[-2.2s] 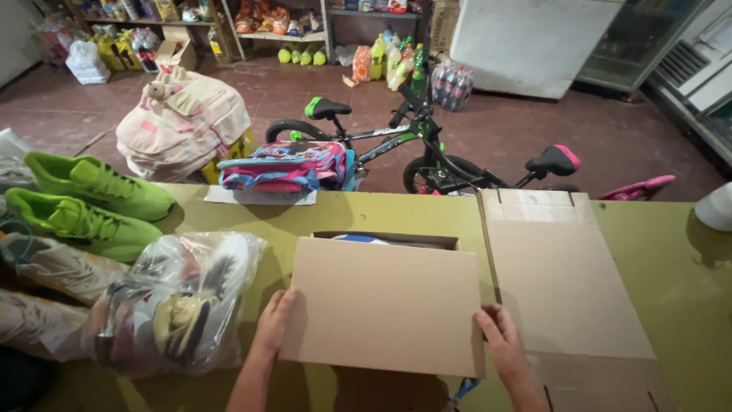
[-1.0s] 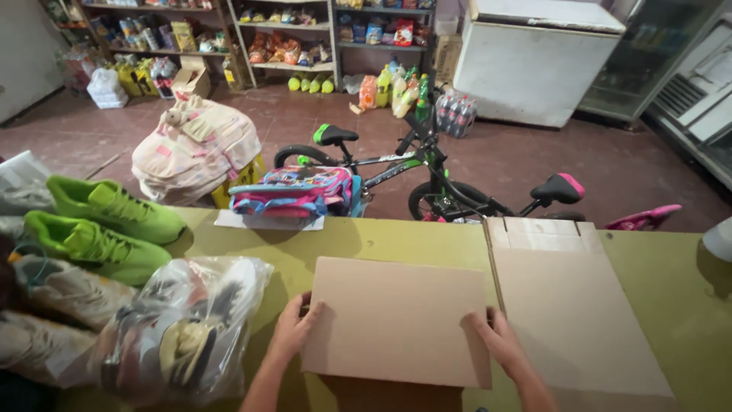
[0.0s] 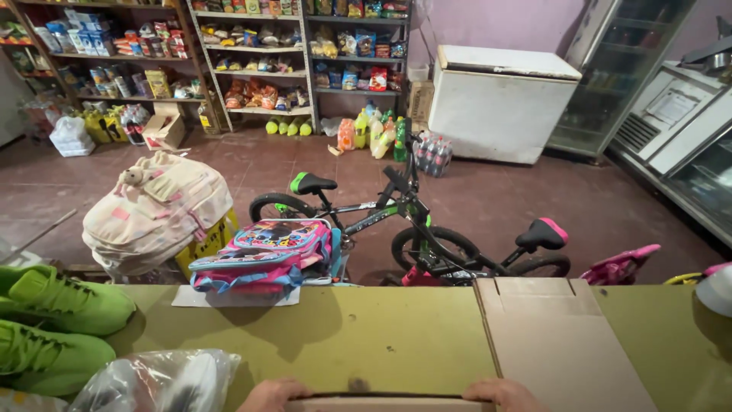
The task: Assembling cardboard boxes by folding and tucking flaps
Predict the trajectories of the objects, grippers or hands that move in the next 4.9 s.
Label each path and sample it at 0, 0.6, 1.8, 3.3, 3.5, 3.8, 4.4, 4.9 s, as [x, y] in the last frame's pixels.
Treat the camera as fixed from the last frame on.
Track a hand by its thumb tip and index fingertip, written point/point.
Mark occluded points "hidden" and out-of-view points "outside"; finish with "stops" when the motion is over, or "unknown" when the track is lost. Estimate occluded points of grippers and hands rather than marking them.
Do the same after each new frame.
brown cardboard shoe box with lid: [389, 405] [386, 406] [309, 409] outside outside outside outside outside
left hand: outside/[313, 395] [319, 402]/[301, 407] [308, 407]/[293, 386] unknown
right hand: outside/[464, 399] [466, 411]/[465, 403] outside/[298, 397] outside outside outside/[289, 409] outside outside

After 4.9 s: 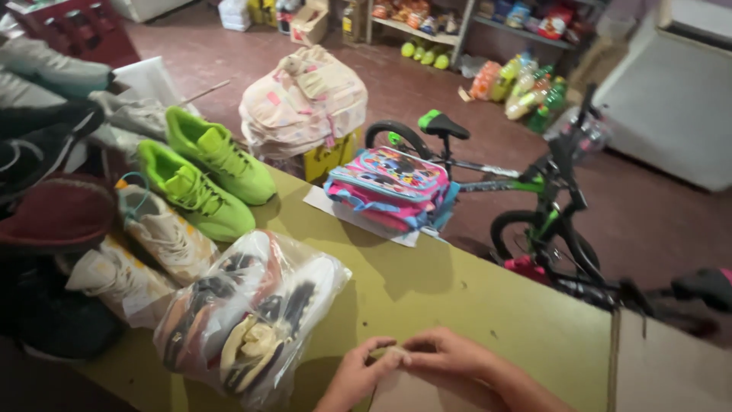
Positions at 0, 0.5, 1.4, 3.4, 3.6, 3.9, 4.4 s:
brown cardboard shoe box with lid: [423, 395] outside outside outside outside outside outside
left hand: [396, 357]/[395, 344] [453, 381]/[432, 373] outside unknown
right hand: [404, 360]/[399, 359] outside/[592, 407] outside outside outside outside outside

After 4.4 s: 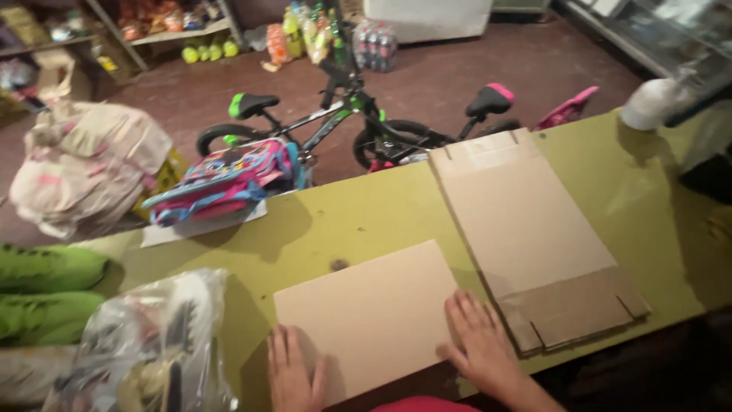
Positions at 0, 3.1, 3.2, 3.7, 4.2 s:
right hand: [439, 342]/[449, 297] outside unknown

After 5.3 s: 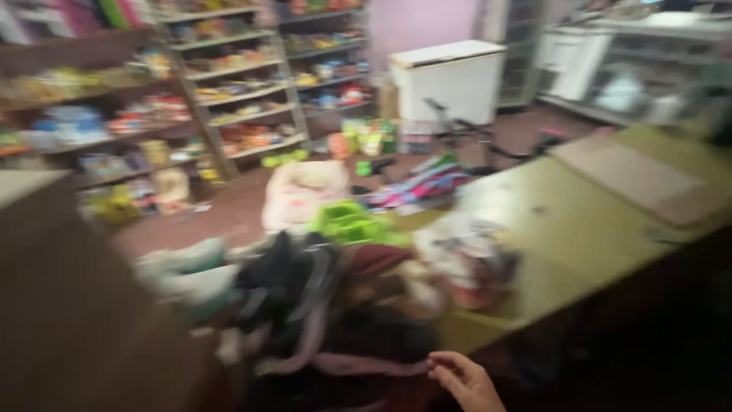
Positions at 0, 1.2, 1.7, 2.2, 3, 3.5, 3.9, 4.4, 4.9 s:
flat slotted cardboard box blank: [635, 177] [635, 177] [635, 177] [635, 177] [640, 172] [642, 160] [618, 158] [562, 165] [571, 175]
stack of flat cardboard box blanks: hidden hidden hidden hidden hidden hidden [711, 123] [650, 163] [674, 159]
blue-handled scissors: [663, 238] [663, 238] [703, 195] outside outside stops
right hand: [437, 367]/[429, 355] [700, 265]/[709, 250] unknown

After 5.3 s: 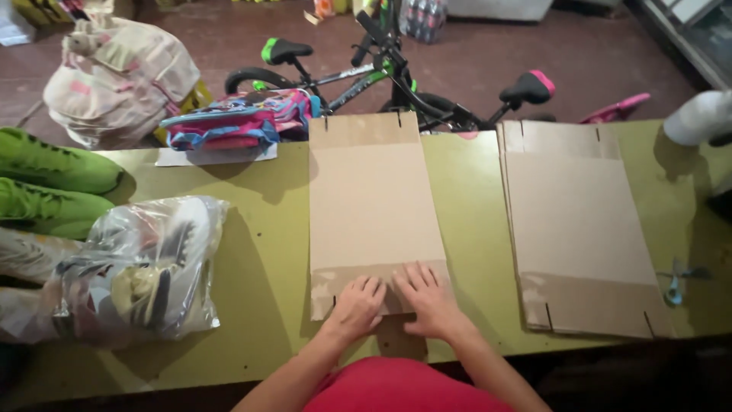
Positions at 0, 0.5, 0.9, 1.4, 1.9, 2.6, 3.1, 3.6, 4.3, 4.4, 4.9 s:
flat slotted cardboard box blank: [373, 208] [370, 206] [371, 193] [386, 175] [391, 165] [394, 171] [369, 201] [371, 210] [373, 206] [376, 203] [376, 217]
left hand: [379, 316]/[384, 284] [384, 286]/[378, 278] [379, 253]/[373, 215] [385, 236]/[375, 200] [377, 220]/[377, 196] [336, 214]/[318, 195] [330, 266]/[307, 259] [333, 293]/[333, 265] [331, 279]/[325, 261] [332, 280]/[328, 262] [331, 307]/[335, 298]
right hand: [409, 327]/[395, 274] [404, 284]/[394, 274] [394, 247]/[391, 206] [383, 232]/[388, 198] [381, 232]/[383, 197] [379, 234]/[391, 199] [412, 277]/[424, 240] [422, 286]/[432, 265] [474, 299]/[468, 272] [469, 305]/[472, 274] [456, 270]/[457, 276]

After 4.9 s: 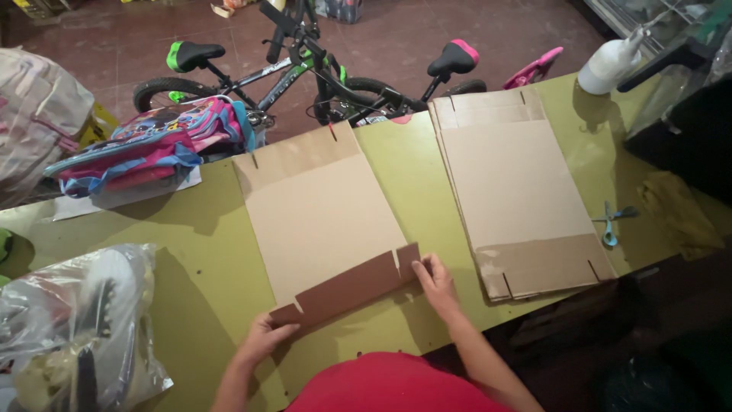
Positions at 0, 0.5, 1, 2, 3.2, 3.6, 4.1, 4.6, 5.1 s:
flat slotted cardboard box blank: [324, 225] [322, 228] [329, 221] [311, 230] [313, 231] [334, 231] [358, 246] [341, 255] [342, 246]
left hand: [296, 329]/[299, 319] [301, 328]/[300, 313] [306, 320]/[309, 306] [313, 339]/[321, 329] [326, 325]/[328, 308] [366, 318]/[378, 313] [361, 304]/[363, 304] [348, 297]/[336, 300] [352, 277]/[346, 248]
right hand: [415, 263]/[418, 268] [404, 259]/[413, 258] [362, 287]/[353, 259] [376, 315]/[376, 312] [395, 319]/[374, 309] [412, 344]/[406, 282] [446, 315]/[440, 310] [423, 287]/[435, 283] [417, 269]/[425, 245]

